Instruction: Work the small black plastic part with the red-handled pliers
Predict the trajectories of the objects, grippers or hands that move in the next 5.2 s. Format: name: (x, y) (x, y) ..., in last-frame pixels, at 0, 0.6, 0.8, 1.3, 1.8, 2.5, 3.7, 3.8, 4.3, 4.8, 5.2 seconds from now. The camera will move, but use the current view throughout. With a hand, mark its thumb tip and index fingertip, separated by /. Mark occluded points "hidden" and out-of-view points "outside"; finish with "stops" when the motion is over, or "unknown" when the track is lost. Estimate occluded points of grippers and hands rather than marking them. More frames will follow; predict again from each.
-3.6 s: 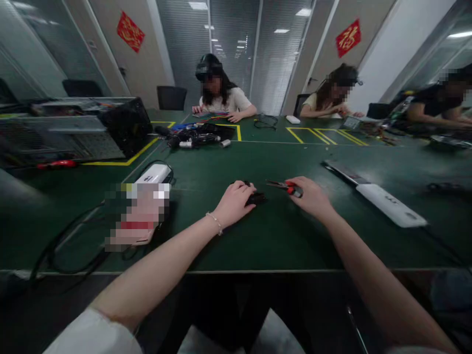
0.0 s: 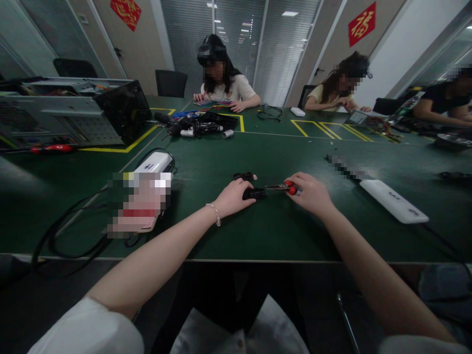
red-handled pliers: (286, 187) (296, 177) (312, 172) (316, 172) (314, 171) (297, 179) (281, 190) stops
right hand: (288, 191)/(285, 185) (288, 181)/(288, 177) (306, 168)/(302, 172) (322, 168)/(315, 167) (320, 165)/(310, 165) (292, 184)/(292, 178) (286, 193)/(282, 188) (286, 193)/(282, 187) stops

